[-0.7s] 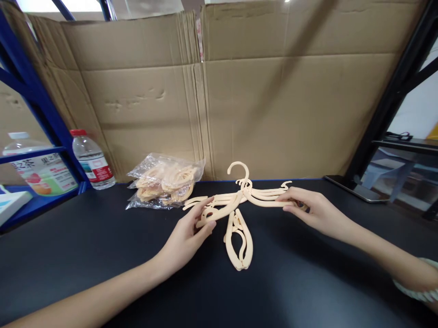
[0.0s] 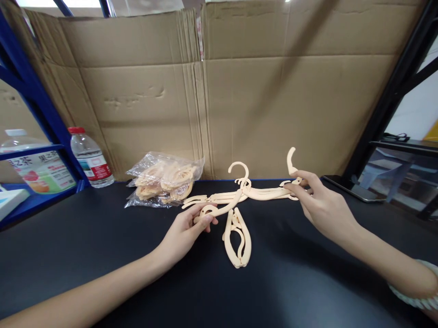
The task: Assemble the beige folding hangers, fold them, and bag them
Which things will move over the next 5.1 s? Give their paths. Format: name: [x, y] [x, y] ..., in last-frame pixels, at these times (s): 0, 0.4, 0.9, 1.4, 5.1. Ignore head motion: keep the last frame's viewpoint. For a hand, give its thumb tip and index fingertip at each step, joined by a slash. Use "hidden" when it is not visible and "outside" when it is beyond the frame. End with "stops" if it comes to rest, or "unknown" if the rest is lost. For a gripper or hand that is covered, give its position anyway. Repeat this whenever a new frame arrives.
beige folding hanger: [244, 193] [243, 193] [249, 195] [244, 234] [257, 232]
left hand: [216, 214]/[220, 208] [216, 213]/[220, 210] [216, 208]/[215, 197] [230, 222]/[226, 212] [170, 233]/[176, 219]
right hand: [305, 192]/[285, 189] [289, 193]/[284, 178] [296, 183]/[287, 179] [267, 234]/[261, 235] [293, 181]/[290, 185]

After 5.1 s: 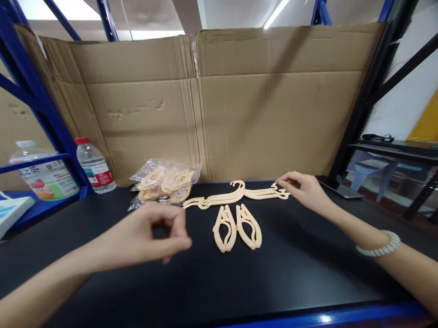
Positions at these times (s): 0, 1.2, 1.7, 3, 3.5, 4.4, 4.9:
beige folding hanger: [243, 193] [243, 193] [242, 194] [236, 194] [237, 193] [245, 224] [232, 237]
left hand: [173, 227]/[178, 216] [199, 213]/[207, 214] [197, 213]/[206, 221] [211, 214]/[211, 197] [210, 208]/[211, 203] [216, 214]/[214, 216] [225, 221]/[225, 223]
right hand: [278, 181]/[277, 185] [276, 198]/[270, 196] [275, 198]/[274, 200] [273, 205]/[269, 207] [287, 195]/[272, 195] [275, 190]/[275, 186] [255, 242]/[239, 236]

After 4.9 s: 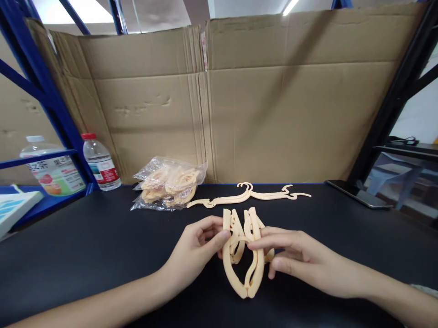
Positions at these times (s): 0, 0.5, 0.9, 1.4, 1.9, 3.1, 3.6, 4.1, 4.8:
beige folding hanger: [235, 239] [235, 239] [235, 239] [235, 239] [235, 239] [224, 223] [224, 224] [221, 228] [221, 228]
beige folding hanger: [264, 235] [264, 235] [264, 235] [264, 235] [264, 235] [248, 227] stops
beige folding hanger: [244, 255] [246, 244] [248, 247] [273, 216] [283, 227] [270, 226] stops
left hand: [234, 231]/[233, 232] [234, 239]/[237, 239] [236, 243]/[241, 239] [231, 265]/[250, 240] [231, 275]/[255, 250] [237, 284]/[252, 244] [237, 285]/[251, 244] [213, 218]/[220, 210] [213, 231]/[217, 233]
right hand: [271, 261]/[251, 250] [275, 270]/[249, 236] [279, 273]/[251, 245] [281, 219]/[267, 212] [284, 242]/[279, 226] [270, 252]/[255, 223] [271, 252]/[258, 223] [286, 207]/[282, 209] [285, 215]/[280, 217]

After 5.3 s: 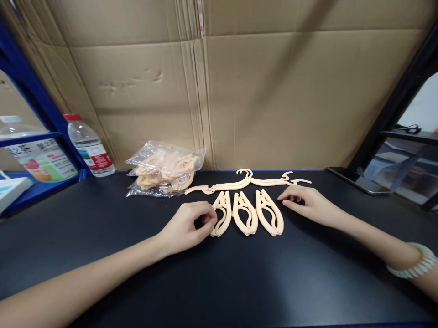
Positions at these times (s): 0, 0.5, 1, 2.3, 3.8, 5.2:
beige folding hanger: [249, 181] [249, 181] [249, 181] [269, 161] [247, 182] [255, 236]
left hand: [212, 220]/[214, 227] [207, 203]/[209, 200] [206, 204]/[209, 200] [205, 198]/[201, 180] [214, 199]/[215, 193] [237, 239]/[244, 227]
right hand: [285, 201]/[279, 202] [284, 201]/[279, 201] [287, 194]/[279, 184] [292, 182]/[290, 180] [291, 188]/[289, 174] [279, 260]/[256, 245]

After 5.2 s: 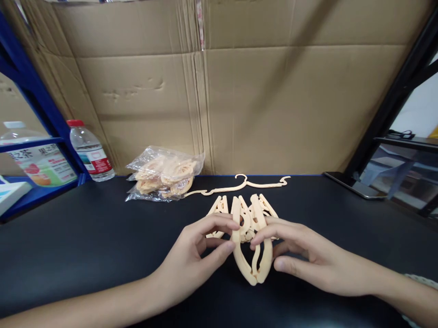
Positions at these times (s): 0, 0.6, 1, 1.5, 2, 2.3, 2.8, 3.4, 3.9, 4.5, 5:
beige folding hanger: [252, 241] [255, 233] [283, 201] [291, 216] stops
beige folding hanger: [246, 184] [246, 184] [246, 184] [246, 184] [246, 184] [246, 184] [250, 184] [265, 168] [246, 186] [243, 193] [245, 209]
left hand: [234, 243]/[241, 232] [233, 268]/[248, 224] [226, 249]/[238, 219] [220, 229]/[228, 211] [208, 210]/[213, 204] [208, 209]/[212, 206] [208, 209]/[214, 211] [206, 207]/[210, 198] [217, 217]/[217, 191] [214, 208]/[216, 212] [213, 207]/[209, 196]
right hand: [275, 264]/[253, 249] [279, 251]/[252, 232] [287, 201]/[273, 198] [295, 229]/[280, 204] [290, 212]/[281, 195] [287, 190]/[278, 184] [286, 192]/[277, 187] [294, 186]/[297, 189] [289, 196]/[287, 200] [294, 194]/[286, 194] [287, 196]/[280, 191]

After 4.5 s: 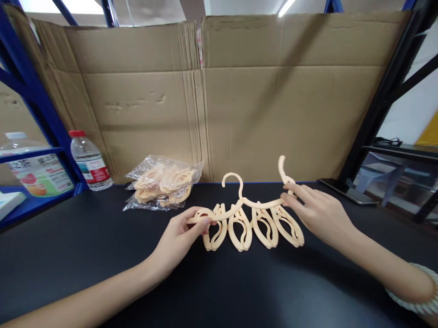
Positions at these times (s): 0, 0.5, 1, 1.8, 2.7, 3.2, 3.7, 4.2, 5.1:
beige folding hanger: [216, 230] [216, 230] [216, 230] [216, 230] [216, 230] [214, 229] [208, 197] [208, 192] [207, 193]
beige folding hanger: [240, 229] [240, 229] [240, 229] [240, 229] [240, 229] [240, 229] [226, 196] [224, 191] [224, 191]
beige folding hanger: [264, 227] [264, 227] [264, 227] [264, 227] [264, 227] [264, 227] [243, 198] [242, 196] [240, 192]
beige folding hanger: [287, 226] [287, 226] [287, 226] [287, 226] [287, 226] [288, 225] [260, 196] [258, 194] [255, 190]
beige folding hanger: [241, 201] [243, 217] [243, 252] [240, 240] [310, 220] [316, 224] [281, 196] [277, 193] [271, 189]
left hand: [213, 217]/[215, 220] [212, 216]/[208, 205] [231, 239]/[227, 232] [227, 237]/[222, 225] [221, 253]/[235, 238] [244, 294]/[249, 242] [234, 224]/[233, 201] [232, 217]/[231, 197] [195, 201]/[196, 185]
right hand: [290, 202]/[283, 202] [283, 204]/[276, 198] [267, 252]/[260, 255] [276, 273]/[248, 243] [309, 216]/[299, 207] [299, 272]/[279, 230] [257, 223]/[250, 201] unknown

